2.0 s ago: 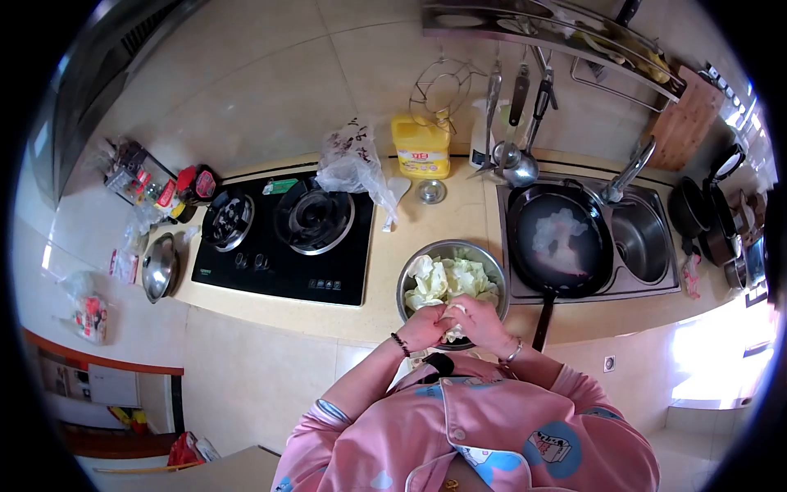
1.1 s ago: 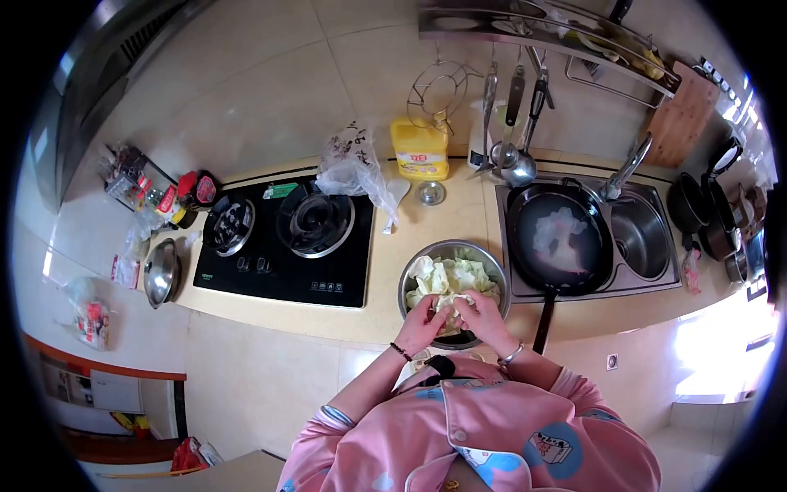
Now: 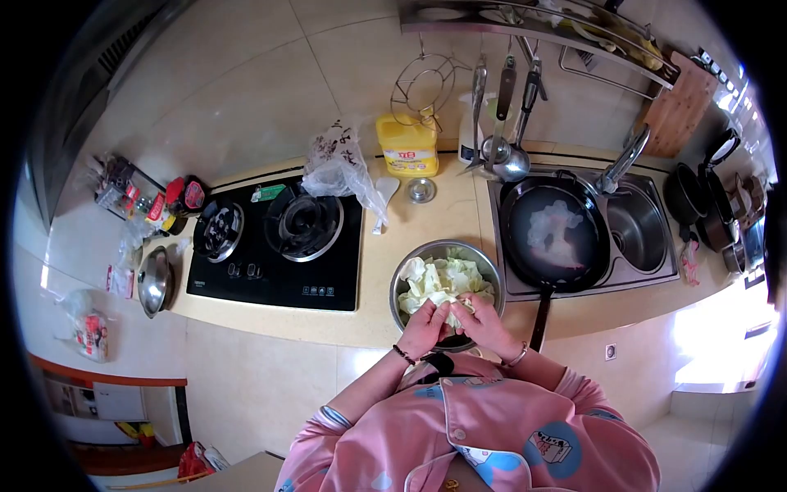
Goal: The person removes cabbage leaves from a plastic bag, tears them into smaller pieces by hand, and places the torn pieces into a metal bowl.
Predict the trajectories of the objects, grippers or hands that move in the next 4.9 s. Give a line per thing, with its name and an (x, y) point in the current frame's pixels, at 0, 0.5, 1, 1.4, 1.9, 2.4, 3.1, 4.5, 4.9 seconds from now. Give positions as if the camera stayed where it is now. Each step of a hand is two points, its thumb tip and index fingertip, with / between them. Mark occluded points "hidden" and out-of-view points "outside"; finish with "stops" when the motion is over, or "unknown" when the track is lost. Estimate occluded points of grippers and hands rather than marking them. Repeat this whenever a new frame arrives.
pale green cabbage leaf: (451, 314) (450, 315) (450, 328) (426, 269) hidden hidden hidden hidden hidden
large pale green cabbage leaf: hidden hidden hidden (437, 319) (440, 314) (443, 309) (420, 306) (440, 298) (441, 313)
left hand: (448, 304)/(451, 313) (443, 301)/(452, 313) (452, 316)/(450, 330) (436, 274)/(436, 275) (468, 319)/(459, 317) (437, 313)/(437, 306) (392, 300)/(399, 295) (434, 306)/(432, 286) (440, 311)/(442, 301)
right hand: (456, 306)/(455, 305) (453, 311)/(465, 312) (467, 324)/(467, 317) (479, 274)/(477, 290) (481, 285)/(482, 276) (466, 310)/(459, 289) (455, 297)/(458, 297) (448, 291)/(452, 287) (440, 304)/(449, 288)

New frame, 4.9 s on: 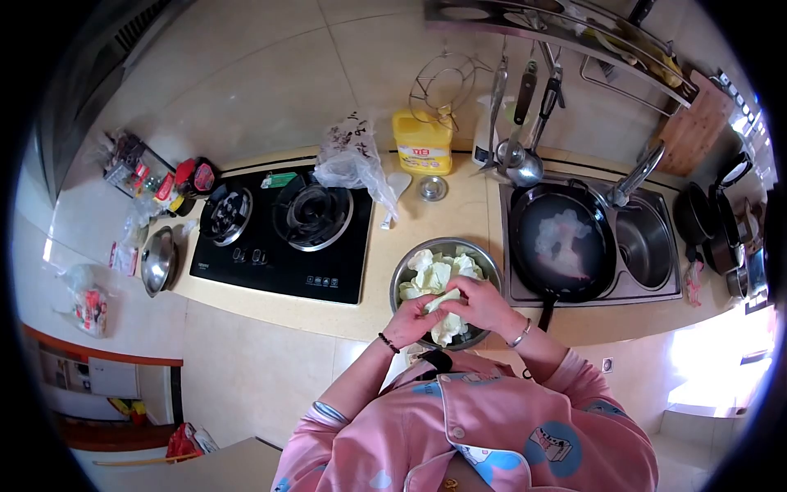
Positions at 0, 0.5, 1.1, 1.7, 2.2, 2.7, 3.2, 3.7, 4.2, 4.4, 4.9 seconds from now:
large pale green cabbage leaf: (445, 312) (437, 308) (436, 316) (437, 314) (437, 313) (419, 298) (436, 306) (441, 322) (408, 291) (408, 281) (433, 311)
left hand: (444, 311)/(446, 301) (438, 298)/(439, 293) (435, 305)/(441, 295) (437, 298)/(438, 289) (435, 296)/(435, 286) (416, 288)/(417, 280) (438, 297)/(441, 289) (449, 311)/(454, 308) (417, 285)/(418, 285) (406, 275)/(409, 276) (432, 313)/(434, 309)
right hand: (445, 304)/(455, 288) (491, 254)/(486, 268) (441, 308)/(448, 303) (446, 292)/(449, 300) (448, 292)/(447, 298) (461, 277)/(450, 276) (435, 317)/(444, 312) (450, 336)/(461, 329) (449, 342)/(449, 336) (461, 297)/(469, 277) (438, 319)/(447, 316)

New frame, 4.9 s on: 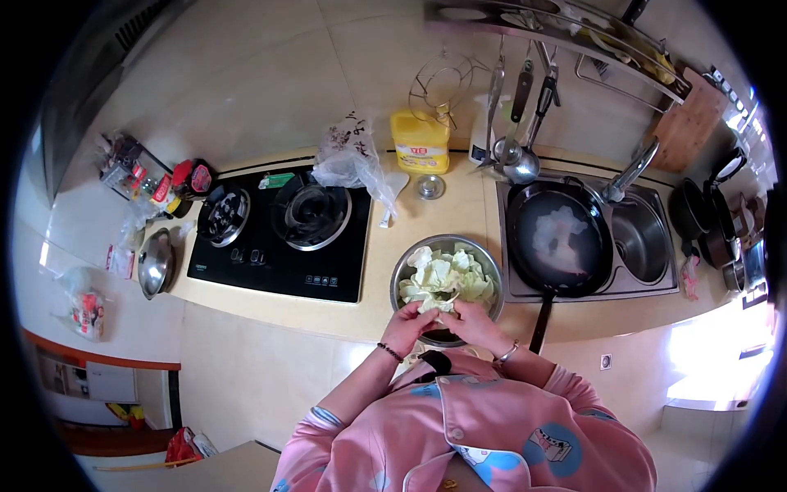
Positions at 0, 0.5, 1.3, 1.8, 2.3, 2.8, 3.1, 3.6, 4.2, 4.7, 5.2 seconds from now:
large pale green cabbage leaf: (435, 306) (436, 320) (450, 320) (453, 314) (451, 304) hidden hidden hidden hidden hidden hidden
whitish cabbage leaf: (421, 258) (421, 258) (421, 258) (421, 258) (421, 258) (428, 264) (439, 284) (439, 297) (439, 303) (411, 301) (433, 309)
left hand: (433, 309)/(435, 306) (434, 316)/(436, 318) (449, 314)/(451, 312) (447, 305)/(450, 304) (451, 306)/(447, 308) (432, 284)/(429, 277) (428, 291)/(435, 282) (443, 304)/(445, 291) (442, 309)/(430, 308) (409, 301)/(412, 297) (435, 306)/(439, 306)
right hand: (440, 315)/(448, 313) (443, 329)/(448, 325) (469, 337)/(469, 331) (468, 323)/(464, 318) (488, 311)/(484, 303) (476, 306)/(478, 295) (449, 299)/(452, 275) (450, 294)/(457, 296) (447, 300)/(459, 299) (490, 286)/(487, 292) (439, 310)/(450, 304)

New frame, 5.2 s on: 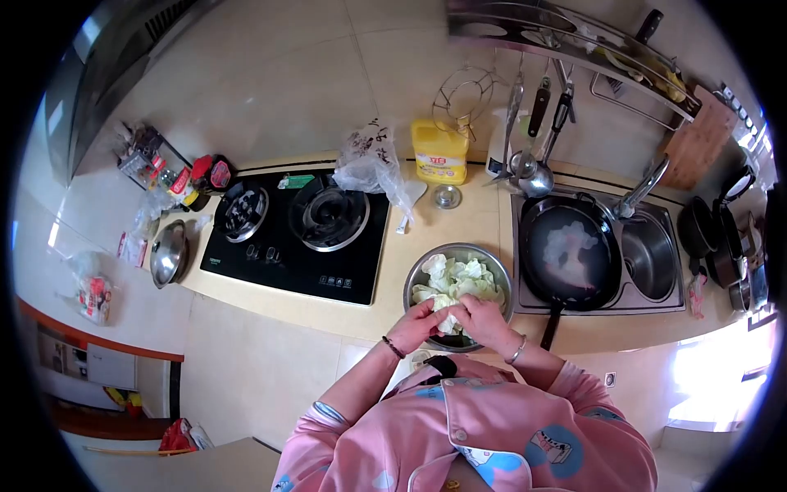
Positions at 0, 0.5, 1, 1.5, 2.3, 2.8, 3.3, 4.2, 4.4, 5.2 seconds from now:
whitish cabbage leaf: (445, 312) (445, 334) (439, 300) (449, 316) (455, 322) (459, 319) hidden hidden hidden hidden
small white cabbage piece: hidden hidden hidden (436, 265) (436, 265) (436, 265) (440, 262) (457, 297) (465, 302) hidden
small white cabbage piece: hidden hidden hidden hidden hidden hidden hidden (436, 266) (436, 266) (459, 303)
left hand: (447, 310)/(451, 311) (448, 313)/(458, 320) (436, 296)/(441, 296) (447, 309)/(453, 310) (451, 331)/(448, 332) (454, 315)/(456, 309) (442, 278)/(444, 271) (446, 289)/(451, 292) (444, 296)/(445, 295) (452, 307)/(456, 298)
right hand: (451, 314)/(462, 309) (453, 330)/(461, 327) (462, 307)/(470, 295) (455, 318)/(458, 323) (459, 329)/(463, 332) (469, 310)/(472, 322) (487, 308)/(492, 293) (466, 309)/(468, 294) (470, 310)/(476, 295) (463, 313)/(468, 293)

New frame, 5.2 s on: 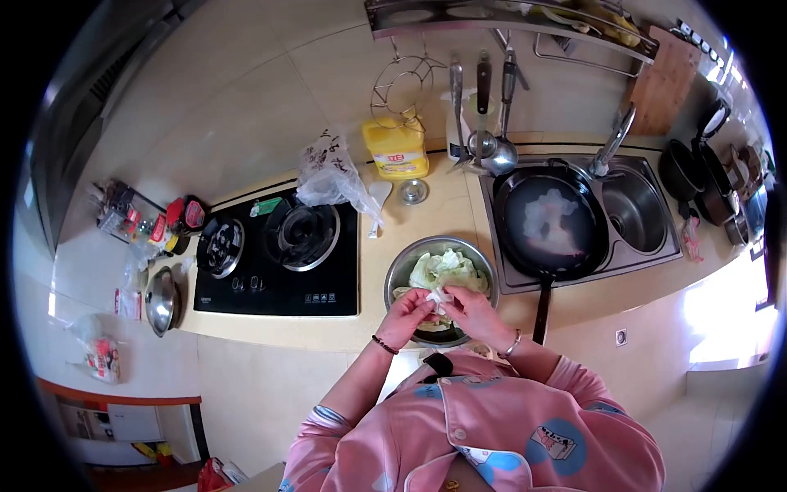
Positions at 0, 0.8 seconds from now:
left hand: (432, 304)/(435, 294) (425, 282)/(428, 281)

